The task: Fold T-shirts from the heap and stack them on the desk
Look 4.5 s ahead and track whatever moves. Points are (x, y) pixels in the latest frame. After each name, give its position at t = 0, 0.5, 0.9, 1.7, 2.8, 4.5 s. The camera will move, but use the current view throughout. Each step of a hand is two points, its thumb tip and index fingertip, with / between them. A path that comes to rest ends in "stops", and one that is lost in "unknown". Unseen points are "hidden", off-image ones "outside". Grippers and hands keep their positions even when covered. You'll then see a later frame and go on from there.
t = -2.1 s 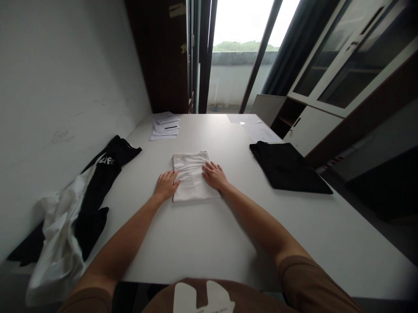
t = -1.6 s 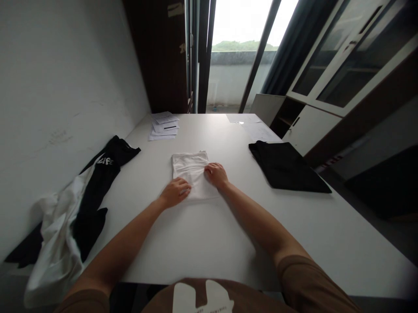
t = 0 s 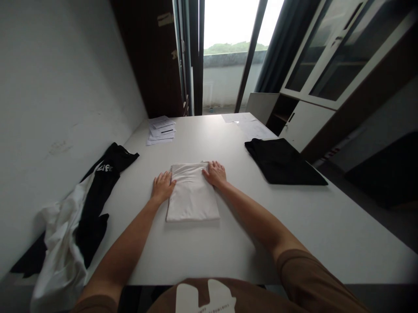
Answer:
folded white T-shirt: (192, 190) (191, 191) (191, 192) (243, 166) hidden (280, 159)
left hand: (174, 180)/(172, 173) (175, 182)/(173, 174) (175, 182)/(174, 174) (185, 185)/(187, 178) unknown
right hand: (203, 171)/(207, 163) (201, 174)/(202, 163) (200, 180)/(194, 171) (246, 148)/(241, 138) unknown

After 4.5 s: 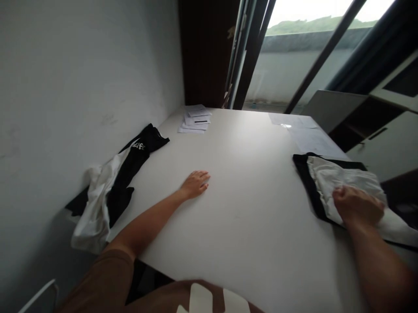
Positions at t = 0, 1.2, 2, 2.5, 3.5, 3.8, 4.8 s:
folded white T-shirt: (349, 190) (363, 200) stops
black T-shirt with LIFE print: (131, 169) (205, 186) (235, 213) (232, 213) (229, 211) (230, 212) (217, 209)
left hand: (208, 185)/(211, 178) (221, 185)/(217, 189) (226, 161)/(229, 165) (222, 159)/(219, 157) (207, 152)/(212, 153) (206, 153)/(207, 154) (216, 184)/(227, 179)
right hand: (343, 188)/(343, 184) (236, 169)/(236, 169) (246, 162)/(241, 161) (251, 160)/(252, 158) (251, 162)/(256, 169) (244, 165)/(251, 172) (273, 159)/(275, 162)

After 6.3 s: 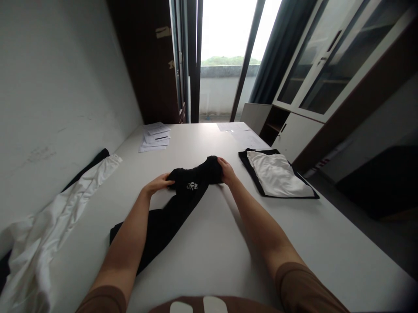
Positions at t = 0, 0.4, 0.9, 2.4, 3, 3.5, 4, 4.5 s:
black T-shirt with LIFE print: (176, 210) (175, 211) (176, 211) (172, 203) (176, 204) (180, 205) (184, 212) (186, 209)
left hand: (175, 183)/(176, 176) (168, 170)/(170, 163) (176, 177)/(175, 177) (144, 148)/(144, 155) unknown
right hand: (218, 159)/(216, 159) (205, 172)/(205, 165) (212, 167)/(211, 160) (217, 153)/(213, 153) unknown

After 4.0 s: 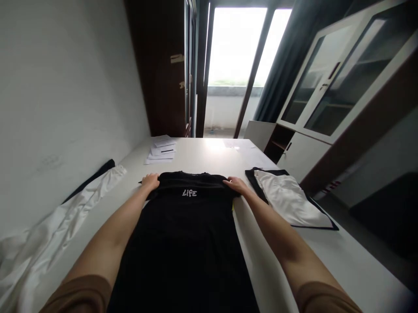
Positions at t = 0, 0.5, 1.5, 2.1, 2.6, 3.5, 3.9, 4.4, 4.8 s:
left hand: (161, 182)/(160, 180) (156, 172)/(155, 173) (193, 188)/(192, 181) outside/(262, 291) (229, 259)/(234, 236) (181, 190)/(177, 182) (180, 189)/(176, 181) (173, 188)/(171, 182) (211, 238)/(215, 220)
right hand: (224, 182)/(227, 182) (230, 174)/(229, 173) (227, 179)/(230, 172) (234, 181)/(230, 179) (234, 181)/(231, 178) (240, 182)/(236, 179) (223, 183)/(219, 182) (222, 186)/(221, 183) (221, 186)/(220, 183)

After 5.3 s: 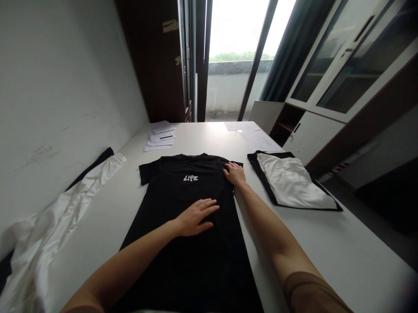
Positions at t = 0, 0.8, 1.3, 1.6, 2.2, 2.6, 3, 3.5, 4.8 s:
black T-shirt with LIFE print: (189, 217) (189, 220) (190, 219) (191, 218) (190, 215) (192, 213) (192, 209) stops
left hand: (212, 225)/(221, 208) (174, 184)/(173, 176) (173, 178)/(171, 170) (174, 174)/(171, 167) (173, 170)/(170, 163) (175, 165)/(171, 159) (176, 160)/(172, 155) (194, 175)/(196, 172) (248, 263)/(254, 251)
right hand: (224, 169)/(225, 165) (217, 172)/(220, 166) (217, 169)/(220, 163) (218, 166)/(219, 161) (217, 164)/(218, 159) (217, 160)/(217, 155) (216, 157)/(217, 153) (226, 165)/(225, 167) (235, 166)/(232, 165)

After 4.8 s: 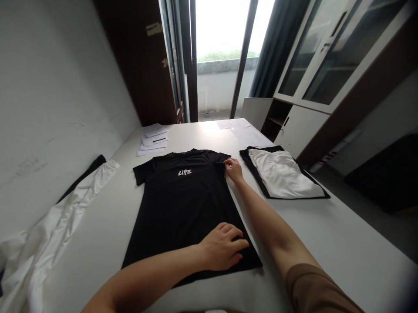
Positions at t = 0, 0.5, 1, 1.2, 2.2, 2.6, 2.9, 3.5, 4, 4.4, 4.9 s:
black T-shirt with LIFE print: (187, 209) (187, 210) (185, 211) (185, 211) (184, 211) (184, 211) (180, 212) (171, 213) (171, 213) (176, 212) (175, 214)
left hand: (243, 257)/(249, 245) (253, 281)/(255, 257) (249, 271)/(247, 255) (245, 265)/(250, 250) (245, 257)/(247, 249) (241, 256)/(242, 254) (218, 253)/(222, 258) (203, 268)/(205, 276) (192, 263)/(189, 283) (192, 256)/(189, 280) (186, 266)/(185, 288)
right hand: (227, 163)/(224, 163) (217, 160)/(221, 159) (217, 163)/(222, 163) (227, 161)/(228, 160) (223, 162)/(218, 160) (220, 159)/(220, 154) (212, 157)/(212, 151) unknown

